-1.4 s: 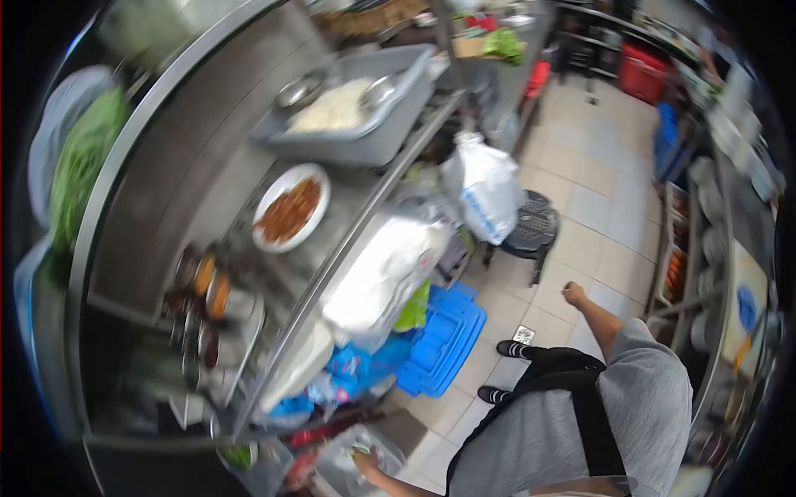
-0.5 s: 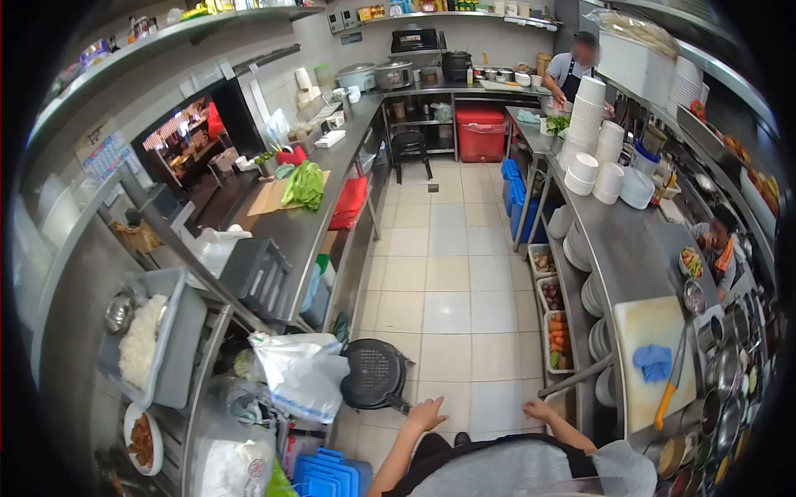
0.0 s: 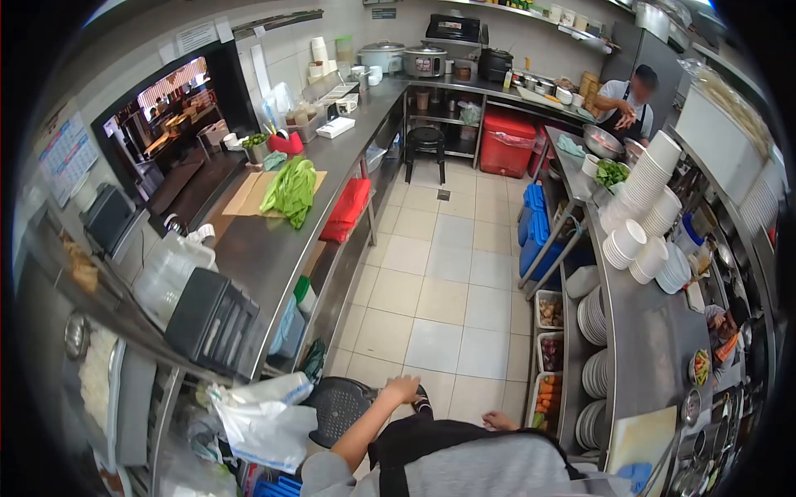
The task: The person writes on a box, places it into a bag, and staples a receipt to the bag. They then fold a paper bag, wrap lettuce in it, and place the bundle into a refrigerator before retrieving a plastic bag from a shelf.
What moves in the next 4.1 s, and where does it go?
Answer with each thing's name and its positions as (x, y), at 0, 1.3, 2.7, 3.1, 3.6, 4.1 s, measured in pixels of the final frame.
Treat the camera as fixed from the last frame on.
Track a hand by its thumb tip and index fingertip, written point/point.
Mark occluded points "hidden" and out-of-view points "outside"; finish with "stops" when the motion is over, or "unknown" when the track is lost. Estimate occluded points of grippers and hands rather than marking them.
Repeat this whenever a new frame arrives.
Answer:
left hand: (420, 399)/(416, 381) (279, 180)/(270, 173) (296, 181)/(283, 164) (300, 190)/(285, 169) (291, 175)/(290, 163) (292, 183)/(288, 165)
right hand: (481, 415)/(480, 417) (328, 154)/(323, 149) (314, 164)/(292, 152) (308, 162)/(293, 155) (277, 194)/(271, 198) (280, 198)/(280, 203)

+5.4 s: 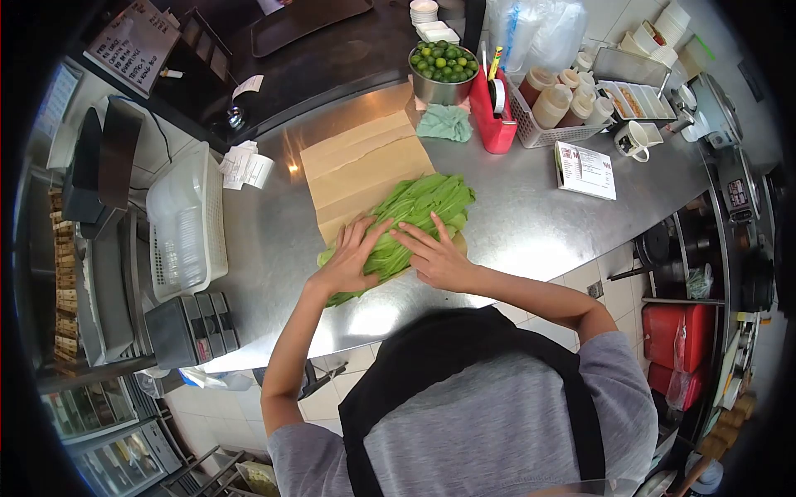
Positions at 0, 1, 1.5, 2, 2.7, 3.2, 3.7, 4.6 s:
bunch of green lettuce: (400, 227) (397, 223) (402, 234) (404, 227) (400, 234) (393, 230) (381, 230) (400, 258)
brown paper bag wrapper: (371, 176) (371, 179) (375, 207) (378, 206) (379, 206) (378, 204) (379, 202) (403, 244)
left hand: (379, 279)/(388, 219) (373, 265)/(389, 211) (379, 271)/(394, 225) (381, 270)/(396, 224) (382, 270)/(395, 225) (382, 259)/(394, 223) (389, 276)/(398, 240) (396, 307)/(405, 258)
right hand: (420, 269)/(423, 265) (423, 259)/(411, 203) (426, 262)/(420, 221) (429, 284)/(411, 252) (426, 270)/(418, 214) (422, 266)/(421, 215) (423, 259)/(419, 213) (412, 225)/(410, 204)

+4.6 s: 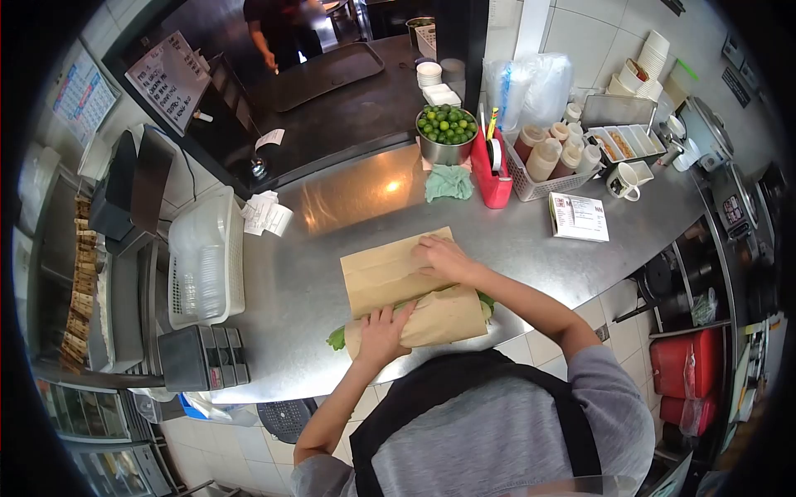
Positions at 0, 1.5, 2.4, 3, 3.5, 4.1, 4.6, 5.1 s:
bunch of green lettuce: (408, 303) (490, 314) (490, 300) (491, 304) (490, 300) (344, 348) (471, 259) (341, 344)
brown paper bag wrapper: (410, 292) (407, 276) (406, 277) (407, 275) (410, 281) (397, 296) stops
left hand: (403, 348)/(412, 304) (405, 326)/(405, 296) (393, 328)/(395, 299) (392, 319)/(396, 278) (415, 328)/(428, 280) (409, 315)/(422, 284) (406, 310)/(406, 272) (410, 313)/(396, 272)
right hand: (419, 274)/(417, 256) (450, 322)/(429, 284) (444, 312)/(435, 289) (451, 321)/(424, 273) (412, 237)/(412, 225) (395, 257)/(395, 251) (442, 306)/(412, 274) (394, 253)/(395, 246)

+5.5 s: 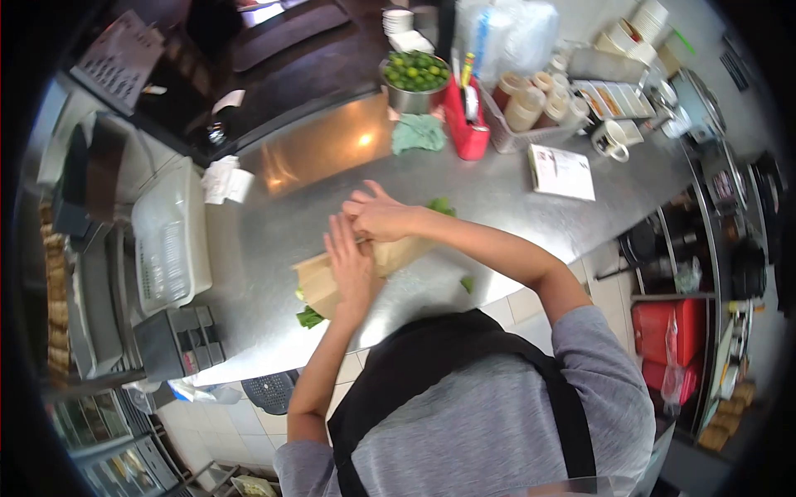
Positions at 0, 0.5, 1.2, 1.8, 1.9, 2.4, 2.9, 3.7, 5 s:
bunch of green lettuce: (439, 207) (406, 205) (314, 409) (345, 466) (337, 469) outside outside outside (277, 430)
brown paper bag wrapper: (367, 261) (356, 258) (350, 441) (361, 471) (350, 474) outside outside hidden (303, 446)
small torn lettuce leaf: (466, 285) (469, 280) (371, 328) (263, 456) (259, 453) (115, 471) hidden hidden hidden
left hand: (369, 253)/(355, 228) (365, 272)/(346, 251) (367, 439)/(354, 449) (364, 474)/(361, 477) (347, 478)/(345, 481) outside outside (266, 491)/(248, 484) (313, 446)/(312, 452)
right hand: (368, 236)/(368, 234) (466, 286)/(465, 273) (366, 340)/(363, 338) (259, 456)/(260, 455) (252, 454)/(255, 453) (117, 471)/(117, 474) (253, 470)/(252, 469) (125, 410)/(122, 406) (63, 116)/(62, 113)

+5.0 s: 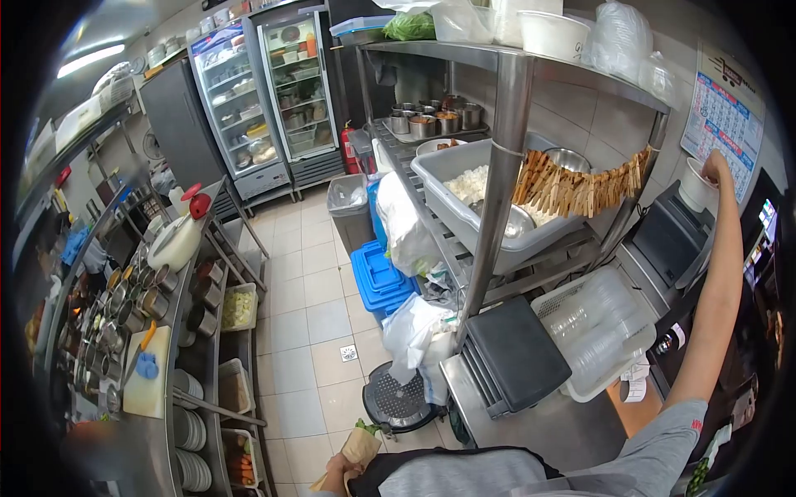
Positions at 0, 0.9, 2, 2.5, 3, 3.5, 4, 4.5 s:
bunch of green lettuce: (368, 426) (264, 380) (259, 228) (264, 175) (283, 146) (270, 128) (282, 122) (293, 150)
brown paper bag wrapper: (353, 455) (252, 426) (239, 249) (245, 187) (268, 160) (270, 138) (286, 130) (291, 157)
red rubber band: hidden hidden (249, 250) (258, 194) (267, 160) (270, 138) (286, 131) (291, 158)
left hand: (362, 472)/(342, 459) (253, 429)/(242, 400) (229, 242)/(226, 243) (243, 188)/(244, 188) (265, 158)/(264, 161) (267, 139)/(265, 138) (282, 132)/(287, 136) (287, 153)/(292, 159)
right hand: (706, 174)/(707, 172) (266, 201)/(267, 158) (257, 243)/(251, 243) (275, 218)/(276, 229) (267, 157)/(265, 161) (274, 135)/(274, 142) (288, 124)/(289, 123) (321, 66)/(321, 65)

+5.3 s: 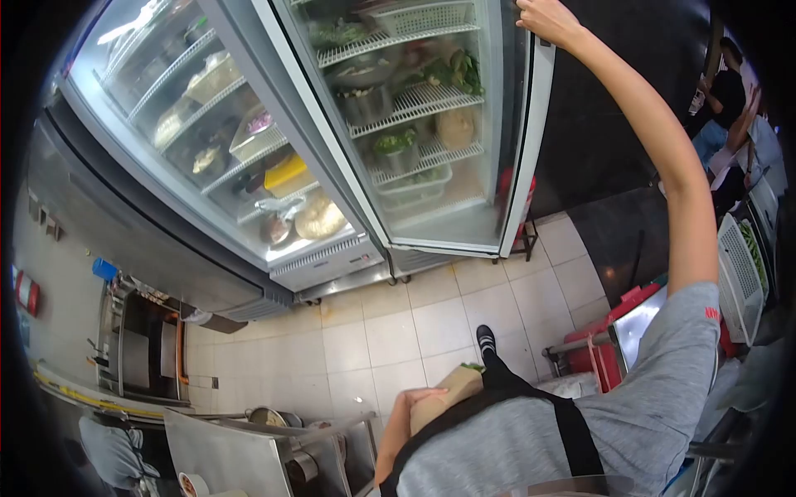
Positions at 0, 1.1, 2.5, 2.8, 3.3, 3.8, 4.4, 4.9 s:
bunch of green lettuce: (473, 367) (406, 419) (453, 187) (452, 187) (452, 189) (457, 191) (439, 199) (410, 234)
brown paper bag wrapper: (445, 398) (441, 361) (459, 239) (457, 238) (457, 239) (461, 242) (447, 244) (424, 191)
red rubber band: hidden hidden (460, 245) (458, 244) (459, 244) (462, 247) (447, 249) (425, 187)
glass refrigerator door: (429, 106) (223, 181) (245, 221) stops
metal pot of chopped greens: (397, 149) (397, 149) (416, 145) stops
left hand: (447, 390)/(449, 400) (439, 340)/(447, 335) (413, 153)/(401, 153) (403, 151)/(398, 156) (402, 114)/(408, 118) (376, 127)/(373, 132) (379, 127)/(373, 127) (385, 137)/(378, 133)
right hand: (535, 31)/(534, 30) (298, 331)/(294, 327) (469, 256)/(468, 249) (466, 255)/(467, 246) (465, 254)/(466, 248) (469, 254)/(468, 253) (454, 259)/(458, 252) (424, 199)/(432, 201)

